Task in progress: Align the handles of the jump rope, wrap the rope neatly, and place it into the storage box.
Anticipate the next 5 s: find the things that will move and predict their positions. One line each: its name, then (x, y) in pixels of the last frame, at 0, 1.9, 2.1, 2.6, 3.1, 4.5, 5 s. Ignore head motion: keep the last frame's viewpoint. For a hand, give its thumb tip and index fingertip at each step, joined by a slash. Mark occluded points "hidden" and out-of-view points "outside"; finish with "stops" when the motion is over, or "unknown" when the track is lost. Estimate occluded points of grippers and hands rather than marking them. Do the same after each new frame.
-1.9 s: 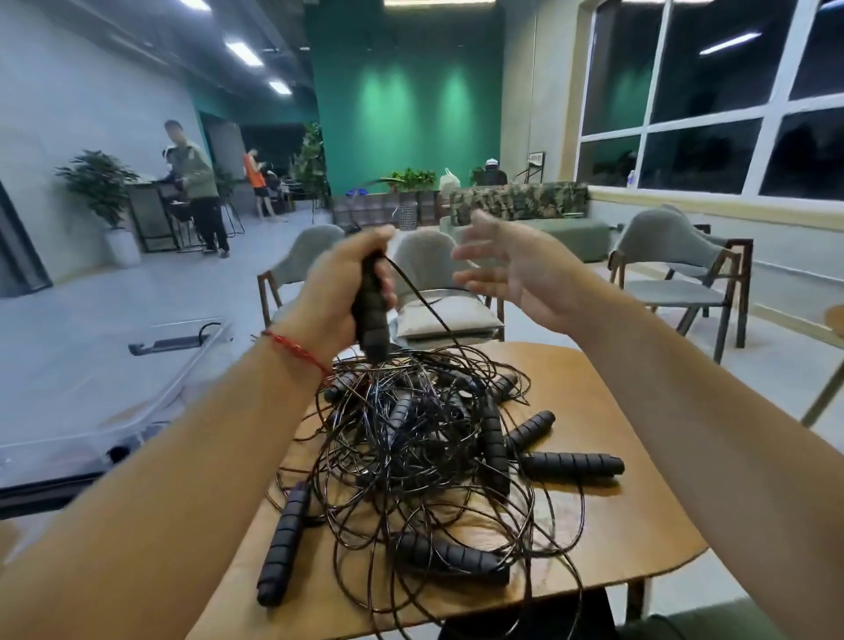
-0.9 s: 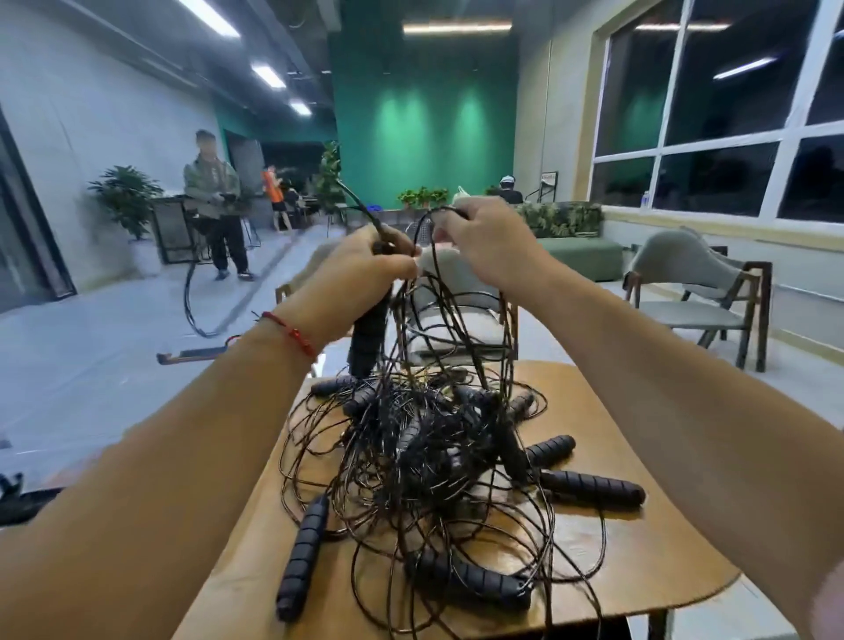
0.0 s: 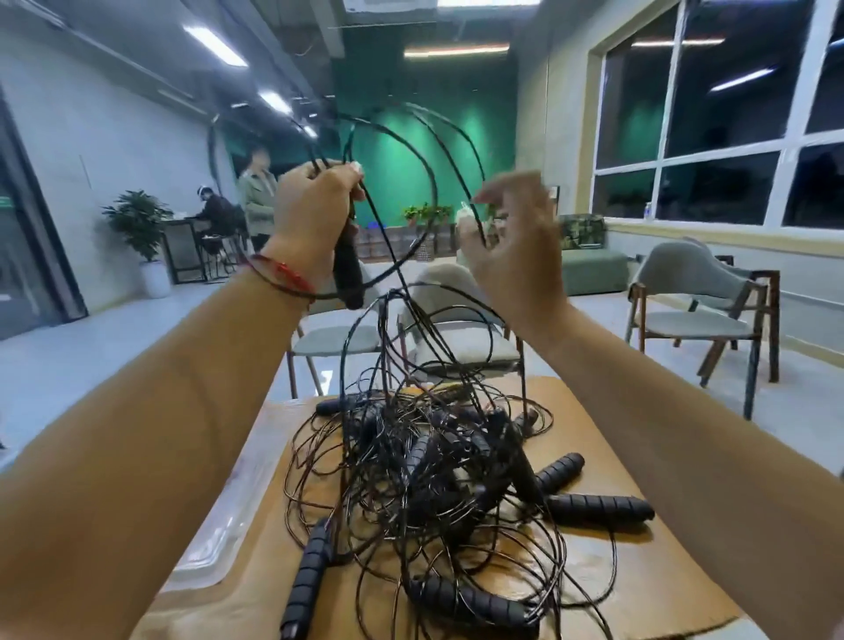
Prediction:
black jump rope with foam handles: (348, 253) (319, 308) (384, 337) (364, 281) (285, 262) (398, 368) (391, 306)
left hand: (362, 174)/(365, 185) (373, 237)/(364, 246) (454, 290)/(449, 290) (391, 204)/(392, 221) (356, 196)/(336, 213) (367, 362)/(358, 367) (351, 281)/(347, 281)
right hand: (476, 224)/(484, 201) (430, 248)/(441, 277) (403, 198)/(407, 228) (420, 302)/(413, 304) (408, 302)/(414, 314) (431, 248)/(441, 261) (435, 150)/(443, 169)

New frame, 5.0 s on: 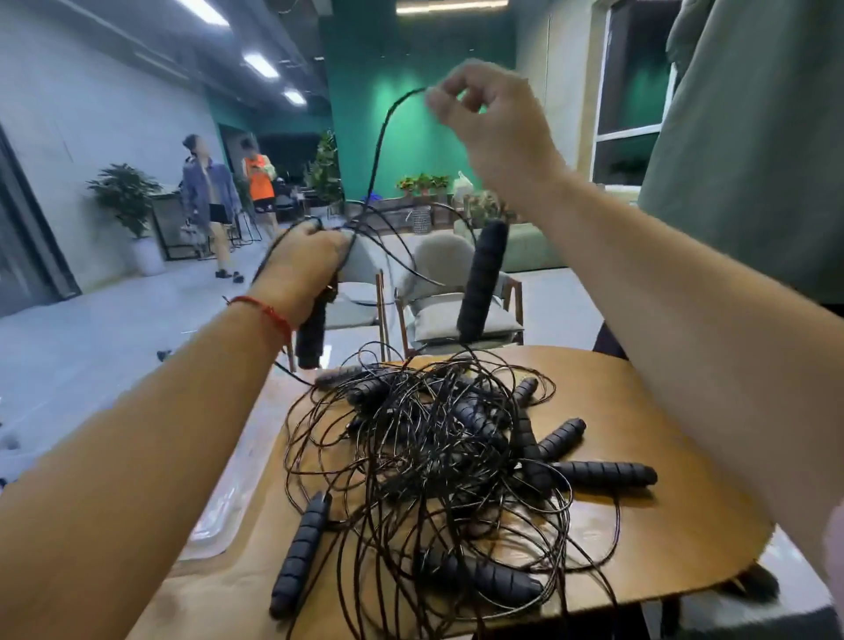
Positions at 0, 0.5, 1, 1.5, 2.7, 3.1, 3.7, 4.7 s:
black jump rope with foam handles: (389, 271) (367, 315) (379, 242) (397, 344) (385, 345) (398, 346) (410, 318) (403, 319)
left hand: (346, 245)/(342, 245) (348, 305)/(337, 328) (346, 174)/(355, 188) (384, 314)/(382, 318) (373, 305)/(375, 300) (388, 299)/(378, 286) (402, 318)/(403, 310) (408, 345)/(394, 291)
right hand: (434, 94)/(443, 117) (436, 173)/(437, 196) (450, 132)/(442, 139) (430, 261)/(421, 263) (378, 311)/(369, 304) (383, 311)/(382, 309) (411, 292)/(420, 286) (406, 297)/(399, 299)

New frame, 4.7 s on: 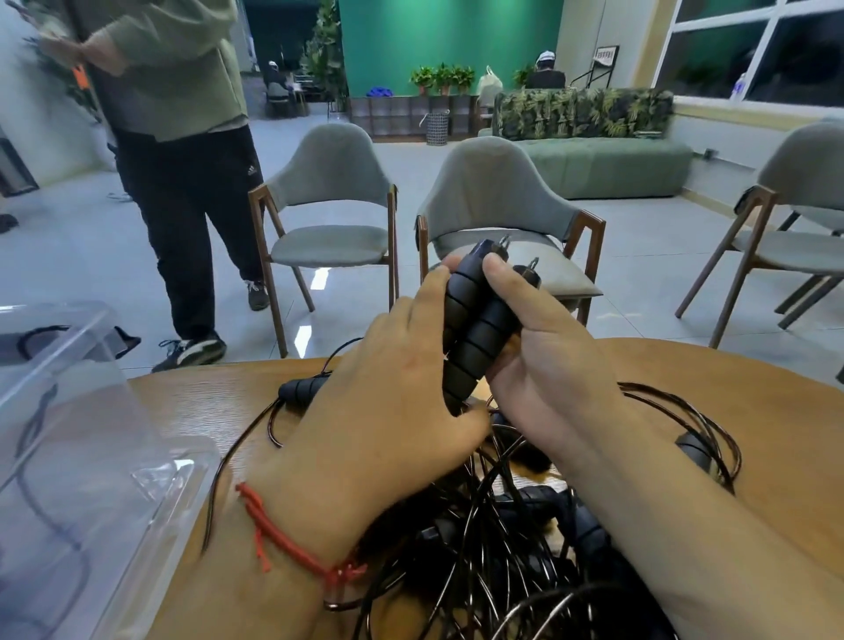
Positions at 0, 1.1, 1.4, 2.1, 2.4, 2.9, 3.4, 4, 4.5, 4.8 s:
black jump rope with foam handles: (477, 323) (362, 252) (305, 242) (377, 303) (419, 340) (497, 414) (467, 273) (372, 256) (385, 298) (456, 335)
left hand: (488, 398)/(461, 252) (409, 257)/(421, 272) (365, 241)/(363, 257) (398, 301)/(384, 260) (419, 300)/(442, 273) (504, 339)/(506, 390) (475, 314)/(439, 231) (323, 275)/(347, 274) (352, 278)/(362, 303) (430, 325)/(454, 324)
right hand: (488, 268)/(461, 266) (409, 340)/(405, 373) (399, 373)/(411, 416) (427, 320)/(447, 314) (441, 327)/(455, 305) (433, 335)/(443, 310) (434, 294)/(444, 298) (392, 311)/(407, 348) (424, 341)/(431, 354) (473, 283)/(471, 291)

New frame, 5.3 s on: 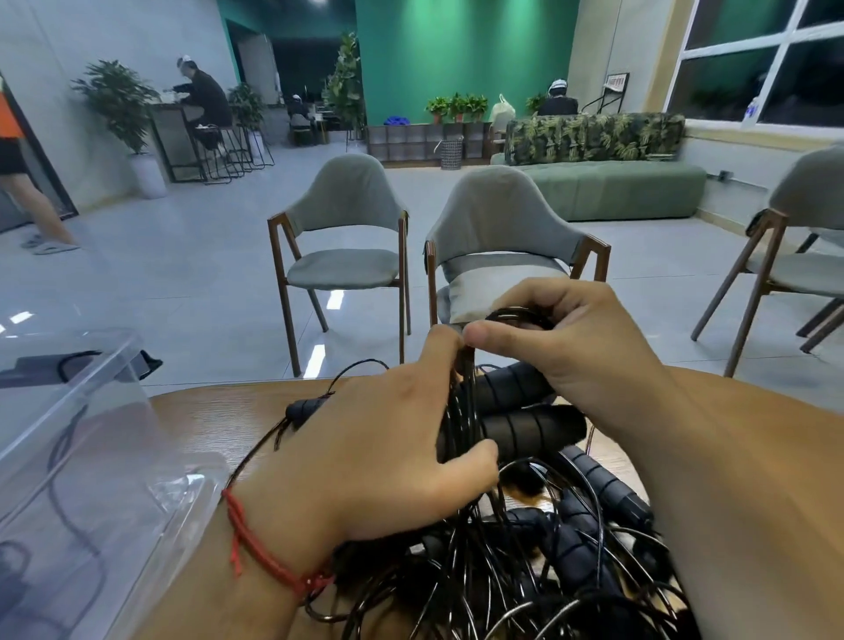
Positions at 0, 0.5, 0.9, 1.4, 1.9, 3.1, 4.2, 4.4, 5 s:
black jump rope with foam handles: (485, 412) (514, 359) (416, 284) (411, 274) (372, 284) (451, 385) (369, 278) (369, 282) (415, 336)
left hand: (501, 443)/(481, 352) (506, 398)/(480, 333) (435, 323)/(390, 276) (447, 306)/(391, 254) (397, 314)/(347, 246) (451, 392)/(457, 345) (374, 281)/(359, 263) (371, 280)/(349, 257) (440, 366)/(413, 293)
right hand: (469, 334)/(482, 329) (485, 349)/(494, 371) (445, 336)/(446, 309) (459, 311)/(461, 362) (433, 355)/(473, 390) (499, 312)/(476, 217) (437, 342)/(440, 353) (431, 347)/(430, 346) (420, 358)/(440, 384)

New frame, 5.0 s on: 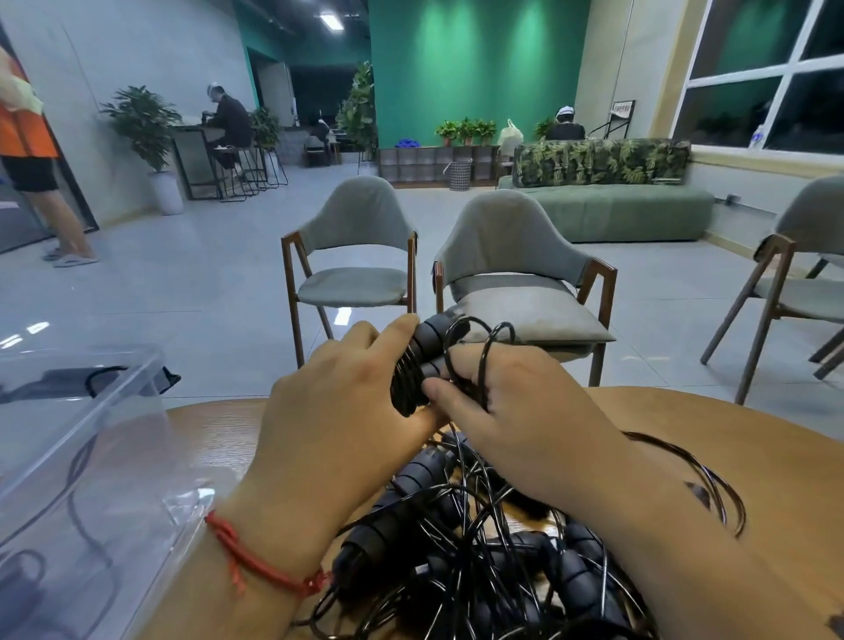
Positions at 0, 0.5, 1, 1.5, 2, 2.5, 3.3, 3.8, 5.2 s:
black jump rope with foam handles: (425, 359) (410, 397) (446, 424) (423, 354) (407, 311) (396, 319) (421, 327) (393, 318) (428, 410)
left hand: (448, 388)/(423, 318) (440, 412)/(418, 356) (443, 433)/(460, 380) (413, 361)/(428, 310) (380, 300)/(403, 261) (385, 299)/(386, 295) (423, 327)/(420, 304) (405, 321)/(392, 300) (457, 418)/(449, 378)
right hand: (430, 380)/(448, 405) (446, 367)/(442, 361) (495, 312)/(502, 330) (465, 348)/(422, 325) (469, 325)/(440, 289) (440, 358)/(417, 347) (448, 370)/(427, 332) (427, 359)/(414, 348) (505, 372)/(458, 302)

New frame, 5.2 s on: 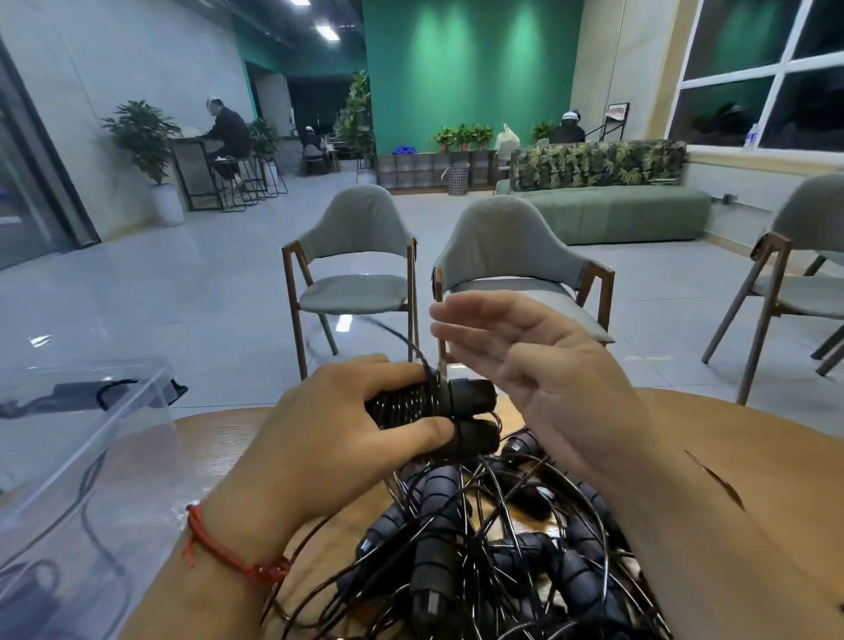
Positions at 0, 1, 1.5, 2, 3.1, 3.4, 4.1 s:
black jump rope with foam handles: (429, 416) (386, 307) (367, 310) (407, 383) (419, 432) (385, 390) (394, 443)
left hand: (456, 422)/(448, 384) (403, 316)/(381, 261) (387, 330)/(352, 261) (455, 392)/(417, 349) (463, 447)/(443, 401) (416, 389)/(395, 353) (424, 470)/(429, 410)
right hand: (502, 377)/(455, 310) (448, 357)/(431, 370) (437, 361)/(442, 385) (431, 377)/(443, 403) (480, 403)/(404, 369) (479, 402)/(410, 349) (444, 387)/(419, 375)

